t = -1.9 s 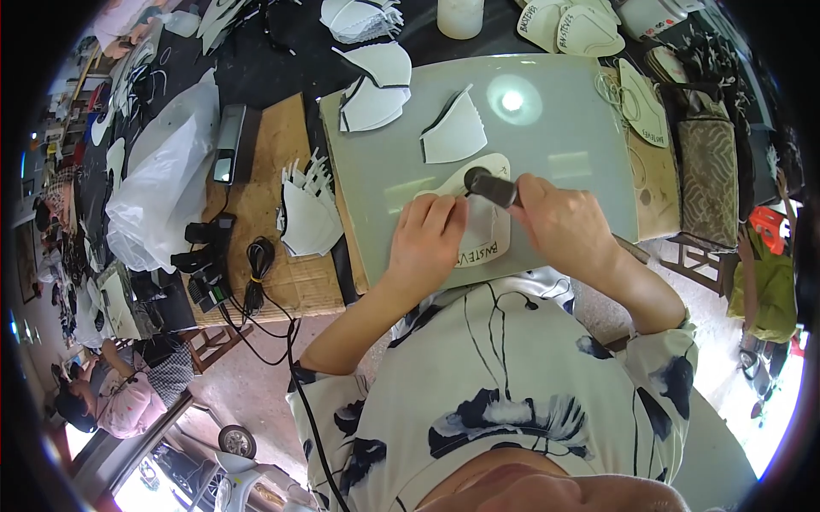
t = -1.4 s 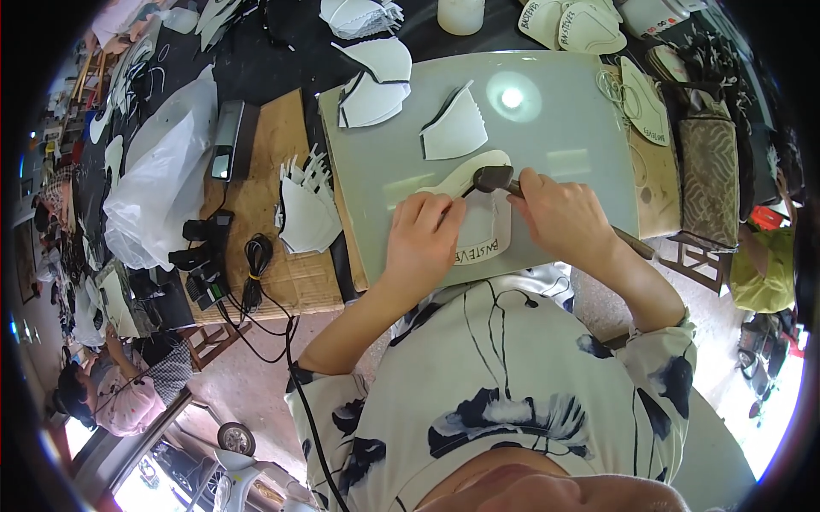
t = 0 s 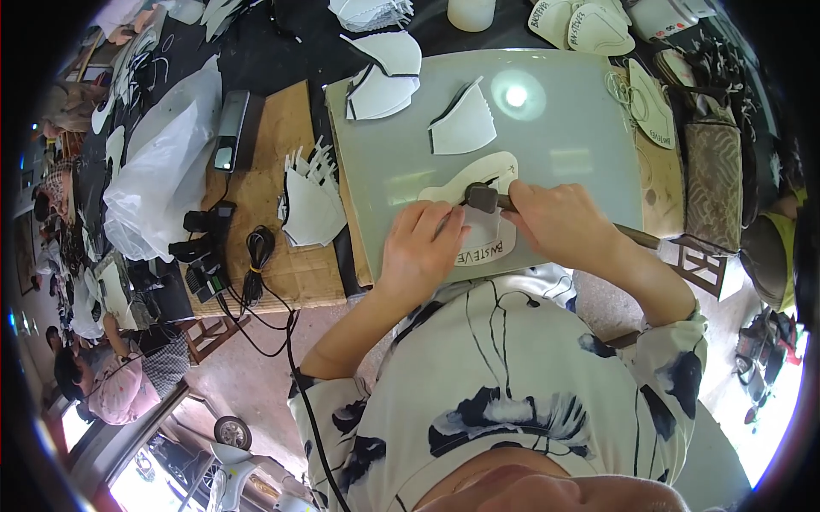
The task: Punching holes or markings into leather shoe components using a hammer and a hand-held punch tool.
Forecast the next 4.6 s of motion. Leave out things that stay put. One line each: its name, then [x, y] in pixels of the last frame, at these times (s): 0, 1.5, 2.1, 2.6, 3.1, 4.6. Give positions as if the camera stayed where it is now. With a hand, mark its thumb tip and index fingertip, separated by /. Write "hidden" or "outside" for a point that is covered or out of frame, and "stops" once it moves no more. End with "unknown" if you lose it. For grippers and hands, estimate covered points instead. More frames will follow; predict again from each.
wooden-handled hammer: [519, 205] [510, 203] [508, 209] [491, 213] [480, 215] [530, 187]
cream template with black lettering: [478, 219] [475, 228] [472, 231] [466, 226] [459, 223] [468, 204]
white leather piece with black trim: [478, 228] [473, 234] [470, 239] [464, 236] [457, 237] [471, 206]
left hand: [456, 226]/[461, 211] [446, 239]/[445, 221] [443, 238]/[441, 223] [443, 235]/[416, 198] [439, 233]/[393, 192] [482, 233]/[462, 206]
right hand: [506, 214]/[527, 204] [496, 216]/[517, 202] [498, 222]/[514, 206] [476, 227]/[493, 210] [462, 226]/[486, 211] [500, 170]/[505, 180]

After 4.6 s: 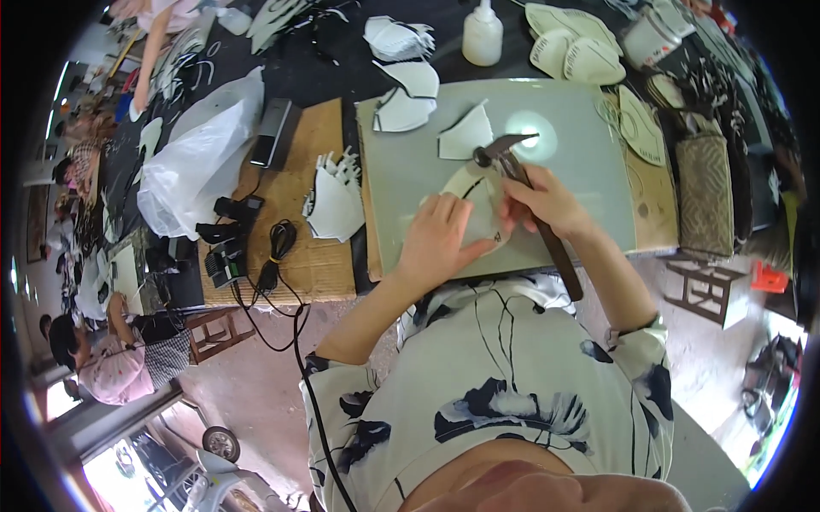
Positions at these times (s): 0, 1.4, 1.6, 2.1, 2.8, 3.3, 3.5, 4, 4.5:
wooden-handled hammer: [528, 197] [563, 160] [562, 160] [569, 158] stops
left hand: [485, 238]/[469, 211] [487, 234]/[502, 218] [486, 235]/[501, 217] [505, 209]/[506, 200] [506, 207]/[506, 199] [499, 213]/[500, 208] [495, 199]/[493, 193] [467, 161]/[467, 157] [428, 163]/[427, 157]
right hand: [502, 182]/[507, 193] [535, 152]/[544, 139] [535, 155]/[540, 139] [538, 148]/[550, 109] [646, 400]/[697, 402] [640, 454]/[687, 477] [664, 471]/[705, 488] [672, 480]/[705, 498] [679, 483]/[708, 506]

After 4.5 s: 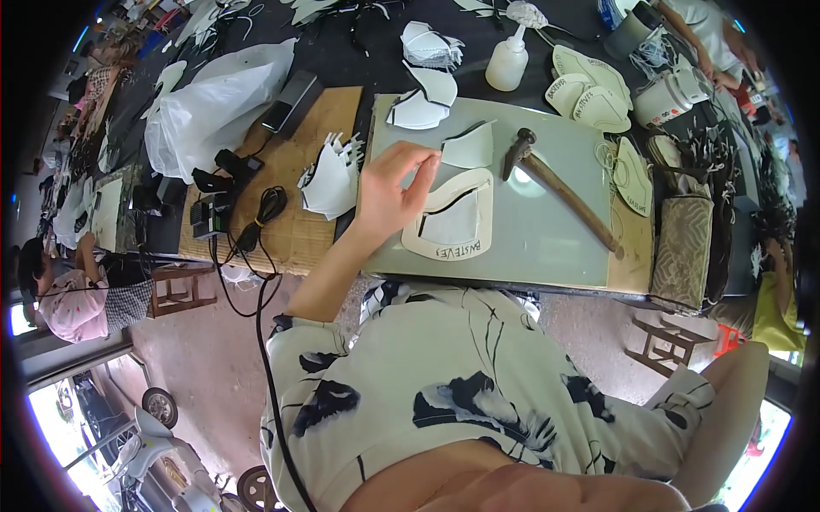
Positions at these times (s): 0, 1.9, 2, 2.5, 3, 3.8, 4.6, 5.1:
white leather piece with black trim: [451, 221] [500, 180] [503, 177] [459, 166] [350, 174] stops
white leather piece with black trim: [469, 148] [469, 148] [469, 148] [469, 148] [469, 148] [486, 120] [454, 213] [458, 212]
left hand: [432, 164]/[433, 159] [498, 182]/[506, 140] [492, 177]/[496, 132] [437, 179]/[432, 183] [387, 158]/[369, 142] [483, 117]/[478, 113] [460, 214]/[456, 190] [462, 220]/[456, 192]
right hand: [638, 498]/outside [493, 192]/[498, 197] [498, 189]/[502, 195] [473, 191]/[476, 191] [532, 195]/[535, 183] [497, 226]/[507, 212] [487, 262]/[488, 244] [488, 263]/[488, 244]

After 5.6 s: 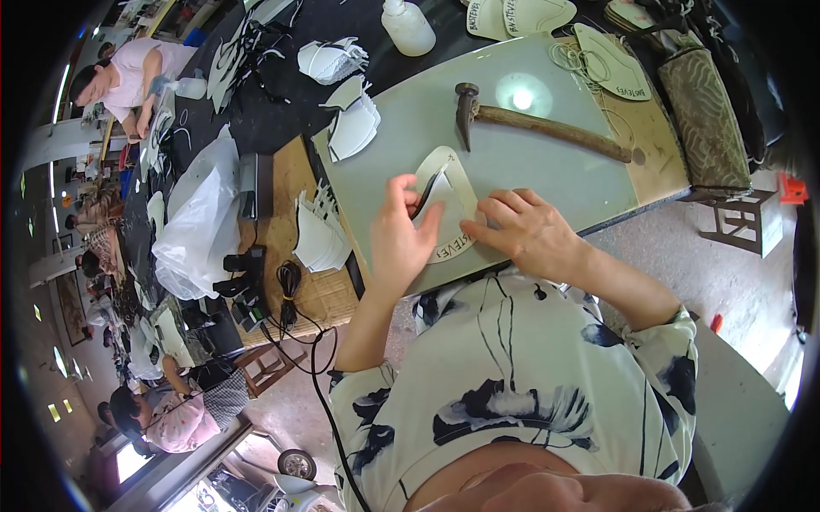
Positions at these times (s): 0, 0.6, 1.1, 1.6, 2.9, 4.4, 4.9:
wooden-handled hammer: [538, 125] [538, 125] [538, 125] [538, 125] [528, 114] [509, 176] [498, 188]
cream template with black lettering: [445, 215] [445, 215] [442, 212] [444, 212] [461, 210] stops
white leather piece with black trim: [441, 206] [441, 209] [437, 213] [440, 214] [459, 208] stops
left hand: [441, 205]/[416, 181] [436, 199]/[411, 178] [415, 224]/[398, 201] [432, 242]/[413, 214] [445, 210]/[445, 186] [448, 215]/[445, 190] [445, 221]/[441, 195]
right hand: [505, 239]/[465, 226] [501, 237]/[471, 226] [481, 237]/[454, 226] [490, 232]/[459, 222] [517, 125]/[503, 99] [487, 189]/[510, 173] [484, 187]/[500, 172]

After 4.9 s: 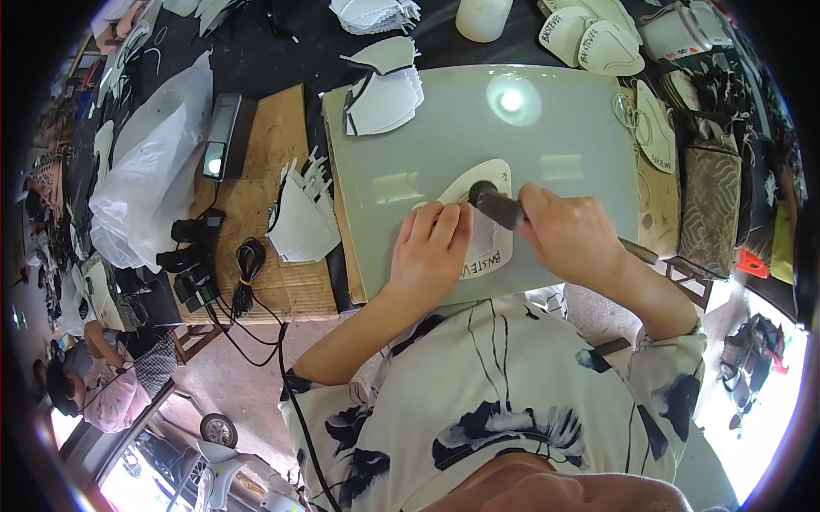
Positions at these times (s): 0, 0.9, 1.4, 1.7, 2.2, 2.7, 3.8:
wooden-handled hammer: [528, 219] [524, 216] [531, 198] [536, 187] [539, 199] [531, 214] [537, 202]

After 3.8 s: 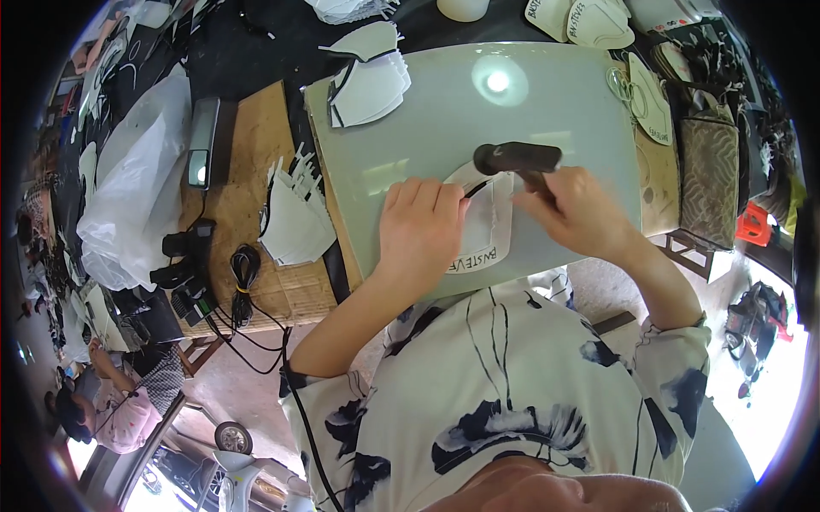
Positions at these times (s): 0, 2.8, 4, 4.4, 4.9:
wooden-handled hammer: [541, 182] [542, 191] [522, 217] [523, 215] [533, 212]
left hand: [462, 207]/[458, 198] [453, 221]/[463, 204] [450, 232]/[457, 214] [454, 240]/[458, 218] [458, 215]/[461, 207]
right hand: [516, 199]/[536, 182] [524, 198]/[551, 189] [506, 219]/[532, 207] stops

